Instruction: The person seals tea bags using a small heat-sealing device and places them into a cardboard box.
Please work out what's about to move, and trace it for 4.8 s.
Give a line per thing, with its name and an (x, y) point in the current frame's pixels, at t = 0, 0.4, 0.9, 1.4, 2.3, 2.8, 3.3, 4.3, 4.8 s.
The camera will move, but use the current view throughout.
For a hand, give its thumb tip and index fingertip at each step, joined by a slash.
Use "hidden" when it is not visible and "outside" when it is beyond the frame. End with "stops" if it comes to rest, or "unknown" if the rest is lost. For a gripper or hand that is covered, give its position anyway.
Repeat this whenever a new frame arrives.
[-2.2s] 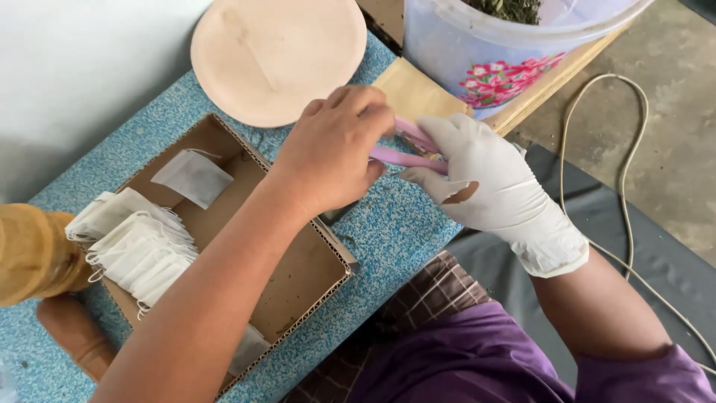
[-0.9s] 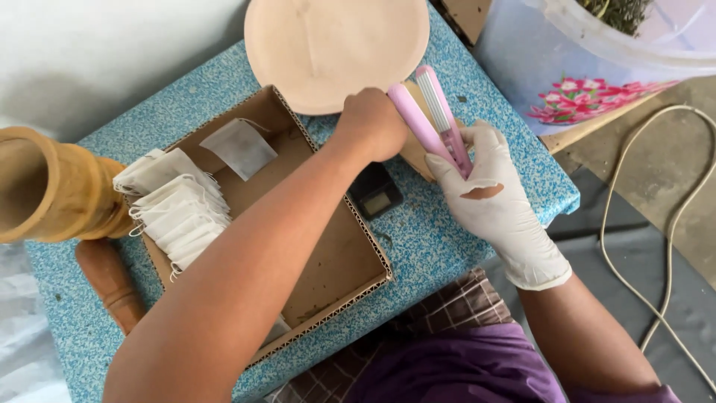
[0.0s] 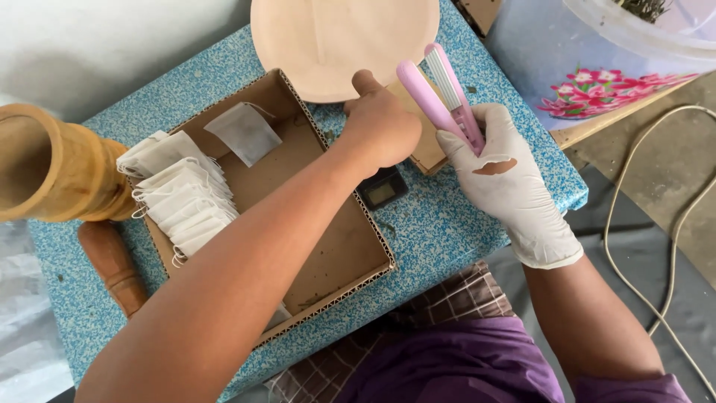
pink heat sealer: (444, 101) (434, 100) (222, 191) (258, 202) (289, 192) (300, 189) (281, 191) (239, 177) (241, 185)
left hand: (391, 128)/(372, 87) (381, 124)/(361, 50) (195, 237)/(129, 189) (268, 241)/(202, 175) (285, 219)/(246, 185) (290, 228)/(255, 181) (272, 235)/(231, 199) (244, 210)/(200, 188) (252, 218)/(203, 185)
right hand: (444, 133)/(460, 120) (439, 138)/(458, 119) (248, 223)/(239, 179) (276, 230)/(238, 174) (322, 210)/(281, 145) (417, 134)/(414, 139) (447, 124)/(457, 139) (310, 174)/(269, 124) (255, 194)/(225, 152)

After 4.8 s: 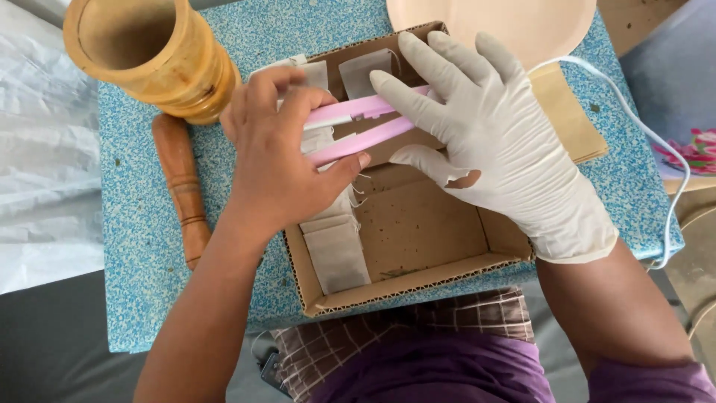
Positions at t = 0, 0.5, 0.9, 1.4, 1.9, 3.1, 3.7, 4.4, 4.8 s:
pink heat sealer: (375, 121) (393, 128) (447, 135) (388, 128) (396, 66) (405, 41) (410, 31) (408, 33) (409, 41)
left hand: (367, 159)/(331, 108) (378, 170)/(337, 117) (414, 173)/(385, 110) (381, 158)/(354, 109) (353, 177)/(283, 98) (326, 59)/(310, 32) (324, 47)/(336, 38) (319, 47)/(336, 55) (314, 54)/(321, 32)
right hand: (385, 135)/(384, 78) (427, 162)/(442, 72) (452, 171)/(504, 66) (388, 150)/(363, 114) (386, 100)/(404, 35) (398, 76)/(420, 50) (402, 65)/(425, 47) (402, 67)/(432, 54) (397, 78)/(421, 43)

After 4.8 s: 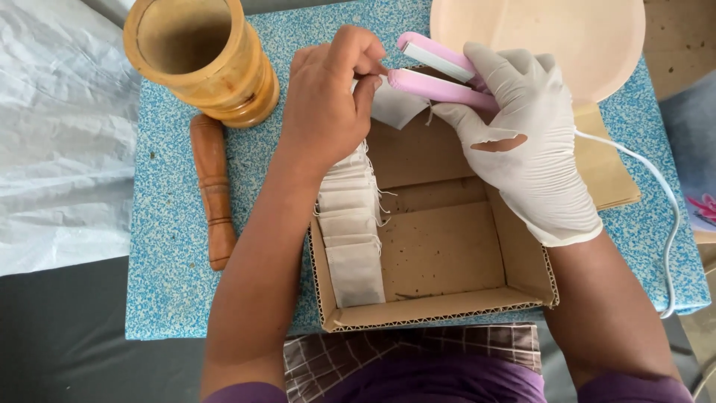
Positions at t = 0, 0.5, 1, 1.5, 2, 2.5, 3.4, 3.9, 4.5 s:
pink heat sealer: (455, 76) (443, 81) (449, 80) (441, 92) (437, 105) (435, 106) (435, 108) (431, 110) (429, 110)
white tea bag: (399, 103) (407, 96) (406, 94) (398, 108) (403, 125) (400, 124) (417, 129) stops
left hand: (362, 80)/(374, 62) (370, 74)/(350, 58) (394, 103)/(375, 71) (389, 100)/(376, 102) (390, 115)/(381, 117) (395, 116)/(373, 126) (415, 130)/(400, 94) (410, 125)/(400, 82) (410, 132)/(400, 92)
right hand: (438, 109)/(468, 79) (440, 103)/(456, 74) (441, 98)/(460, 72) (441, 109)/(458, 81) (431, 120)/(444, 80) (425, 122)/(443, 82) (425, 121)/(448, 81) (419, 129)/(443, 84) (422, 131)/(441, 85)

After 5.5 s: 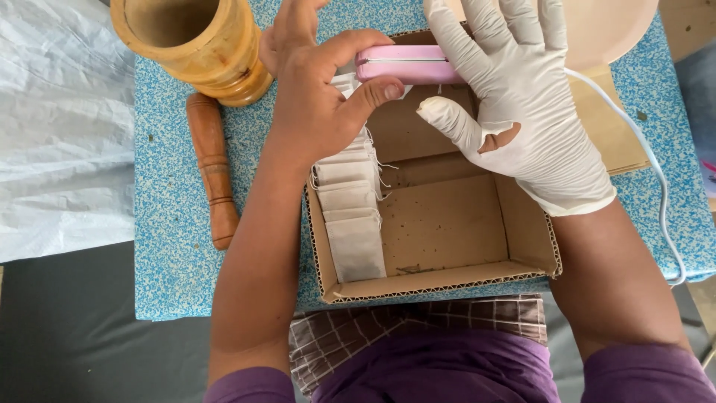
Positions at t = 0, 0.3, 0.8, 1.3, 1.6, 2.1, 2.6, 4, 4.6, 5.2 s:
right hand: (415, 107)/outside (413, 108)/outside (418, 110)/outside (426, 85)/(427, 20) (426, 85)/(429, 23) (426, 85)/(431, 19) (420, 94)/(428, 12) (417, 102)/(430, 12) (416, 112)/(431, 13) (417, 113)/(429, 14)

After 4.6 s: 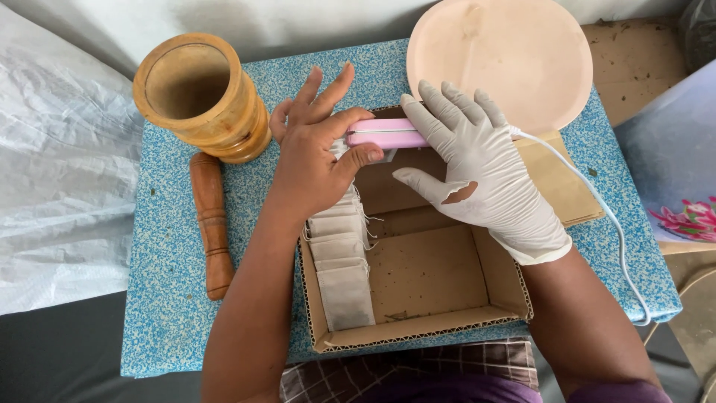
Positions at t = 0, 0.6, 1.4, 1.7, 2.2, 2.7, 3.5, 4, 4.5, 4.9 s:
pink heat sealer: (403, 133) (404, 134) (402, 133) (401, 134) (401, 133) (406, 138) (418, 143) (416, 132) (434, 126) (467, 155)
left hand: (383, 149)/(372, 124) (381, 149)/(372, 122) (381, 147)/(372, 122) (382, 147)/(373, 124) (383, 147)/(374, 127) (389, 157)/(377, 124) (388, 173)/(371, 140) (377, 160)/(361, 150) (392, 157)/(374, 96) (439, 163)/(449, 115)
right hand: (397, 175)/(406, 100) (398, 176)/(405, 100) (398, 176)/(405, 101) (397, 174)/(405, 101) (407, 155)/(403, 104) (418, 148)/(411, 117) (431, 150)/(423, 123) (429, 149)/(422, 105) (434, 151)/(449, 99) (467, 174)/(467, 112)

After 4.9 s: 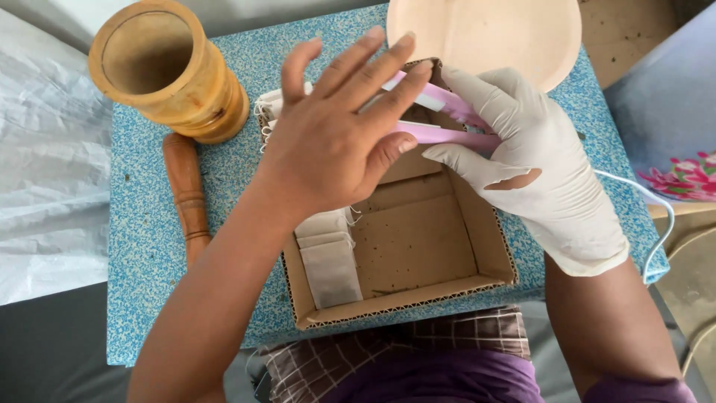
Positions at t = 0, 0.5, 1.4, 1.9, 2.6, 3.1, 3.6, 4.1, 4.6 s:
pink heat sealer: (442, 118) (512, 131) (615, 169) (576, 150) (577, 143) (587, 150) (569, 150) stops
stack of brown paper pouches: (527, 137) (527, 137) (579, 147) (539, 143) (538, 149) (531, 152) (511, 119) stops
small black digital scale: hidden hidden (524, 192) (524, 192) (524, 192) (524, 192) (481, 187) (479, 181) (484, 148)
left hand: (413, 128)/(422, 74) (471, 133)/(508, 82) (573, 168)/(585, 142) (521, 180)/(504, 162) (519, 181)/(519, 152) (510, 163)/(512, 143) (493, 168)/(480, 142) (501, 171)/(481, 135) (497, 158)/(483, 124)
right hand: (444, 140)/(441, 71) (477, 136)/(526, 141) (572, 187)/(623, 167) (567, 164)/(567, 159) (559, 165)/(588, 183) (546, 174)/(559, 155) (469, 214)/(446, 156) (474, 216)/(458, 169) (474, 198)/(466, 121)

